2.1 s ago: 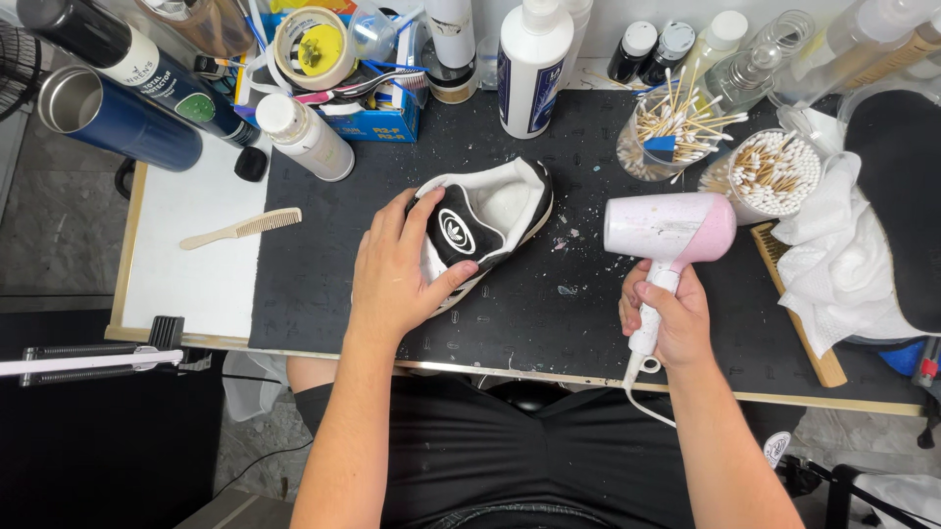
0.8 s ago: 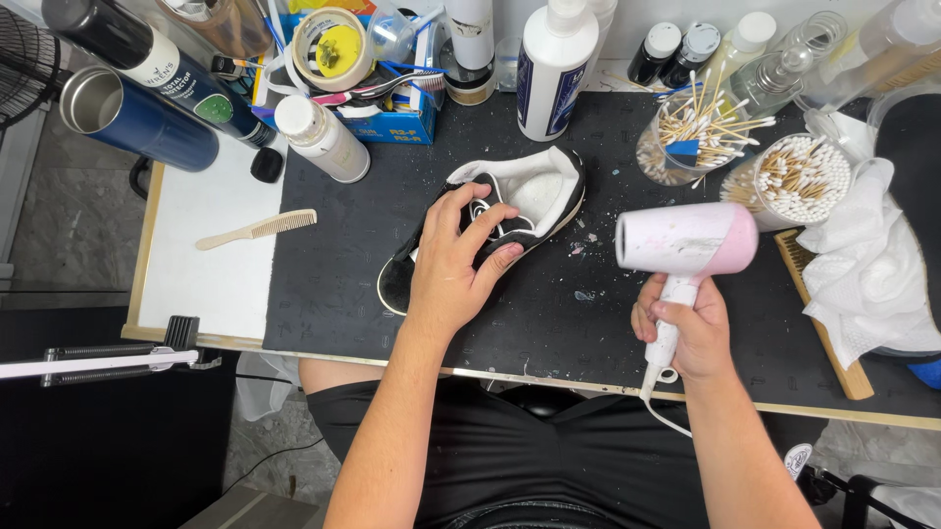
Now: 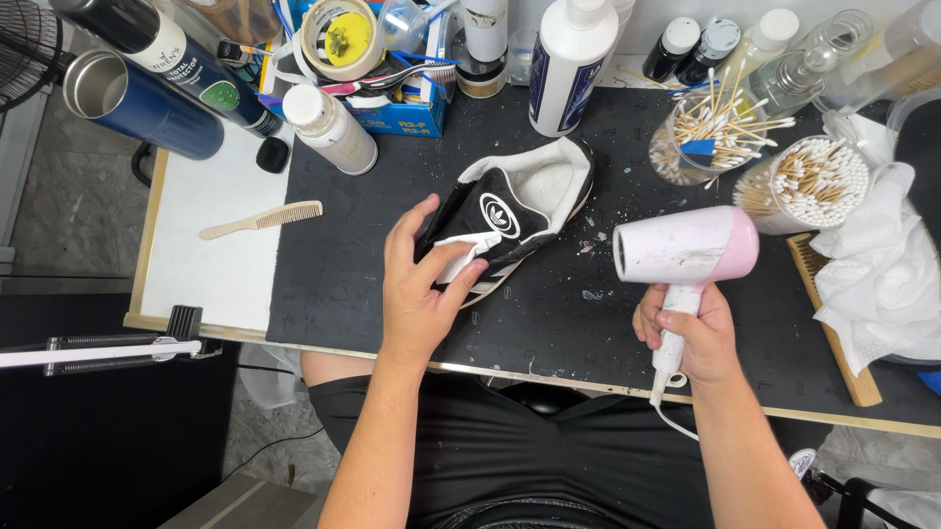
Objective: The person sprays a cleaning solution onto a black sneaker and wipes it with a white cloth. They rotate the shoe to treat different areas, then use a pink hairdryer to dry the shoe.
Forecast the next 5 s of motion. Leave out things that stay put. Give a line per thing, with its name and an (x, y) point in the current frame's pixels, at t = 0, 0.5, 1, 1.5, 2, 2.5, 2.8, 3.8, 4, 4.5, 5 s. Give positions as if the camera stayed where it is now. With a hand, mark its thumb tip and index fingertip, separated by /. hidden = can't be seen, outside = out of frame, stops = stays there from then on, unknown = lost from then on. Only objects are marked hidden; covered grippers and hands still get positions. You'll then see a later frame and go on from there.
black sneaker with white lining: (493, 228) (498, 228) (498, 228) (494, 227) (490, 214) (492, 215) (488, 218) (494, 211) (486, 212) (488, 212) (495, 208)
pink and white hairdryer: (685, 251) (691, 245) (689, 244) (690, 242) (690, 245) (691, 245) (689, 246) (698, 246) (708, 242) (665, 250) (705, 232)
small white cloth: (465, 253) (510, 191) (564, 188) (537, 179) stops
left hand: (483, 267)/(470, 248) (513, 199)/(500, 187) (565, 210)/(554, 195) (541, 252)/(508, 212) (534, 231)/(499, 199) (515, 247)/(495, 223) (524, 267)/(491, 243) (423, 260)/(424, 243) (378, 248)/(381, 219) (416, 271)/(415, 234) (411, 238)/(411, 208)
right hand: (663, 316)/(660, 285) (663, 303)/(665, 277) (663, 303)/(665, 276) (662, 302)/(665, 277) (662, 304)/(665, 279) (663, 303)/(665, 278) (662, 303)/(665, 280) (667, 297)/(671, 275) (670, 293)/(678, 271) (649, 311)/(647, 285) (700, 275)/(674, 260)

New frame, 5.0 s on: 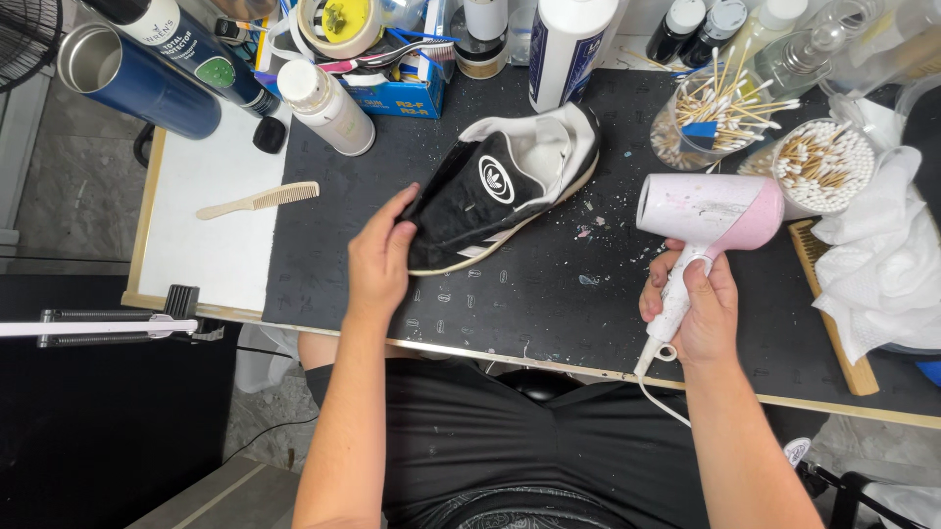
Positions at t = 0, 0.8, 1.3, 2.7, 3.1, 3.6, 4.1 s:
black sneaker with white lining: (496, 191) (494, 219) (496, 219) (460, 234) (463, 229) (483, 216) (485, 245)
pink and white hairdryer: (709, 217) (694, 223) (701, 216) (680, 230) (683, 231) (703, 218) (695, 223)
small white cloth: (541, 160) (541, 160) (541, 160) (469, 282) (461, 278) (454, 246) (461, 330)
left hand: (410, 221)/(410, 190) (475, 334)/(466, 323) (473, 223)/(449, 175) (466, 347)/(478, 281) (506, 307)/(499, 239) (493, 279)/(444, 156) (463, 317)/(422, 221)
right hand: (702, 261)/(676, 246) (678, 273)/(666, 255) (688, 264)/(671, 247) (666, 284)/(657, 274) (666, 280)/(659, 270) (680, 265)/(673, 257) (675, 270)/(671, 261)

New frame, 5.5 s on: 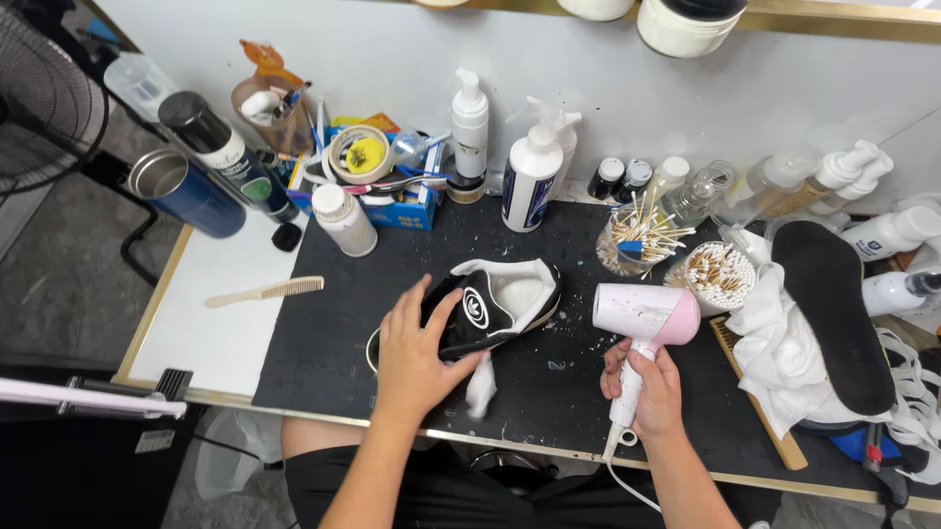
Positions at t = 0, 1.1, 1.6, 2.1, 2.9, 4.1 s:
black sneaker with white lining: (468, 314) (490, 288) (495, 298) (489, 289) (487, 292) (478, 298)
pink and white hairdryer: (645, 319) (646, 310) (639, 309) (643, 309) (645, 313) (621, 319)
small white cloth: (481, 385) (479, 345) (476, 342) (473, 331) hidden (455, 322)
left hand: (486, 353)/(456, 290) (495, 365)/(496, 282) (506, 338)/(491, 275) (496, 327)/(479, 284) (513, 318)/(503, 315) (412, 300)/(413, 290)
right hand: (635, 353)/(626, 347) (635, 334)/(626, 338) (642, 337)/(625, 336) (648, 336)/(626, 333) (641, 340)/(628, 338) (609, 360)/(609, 350)

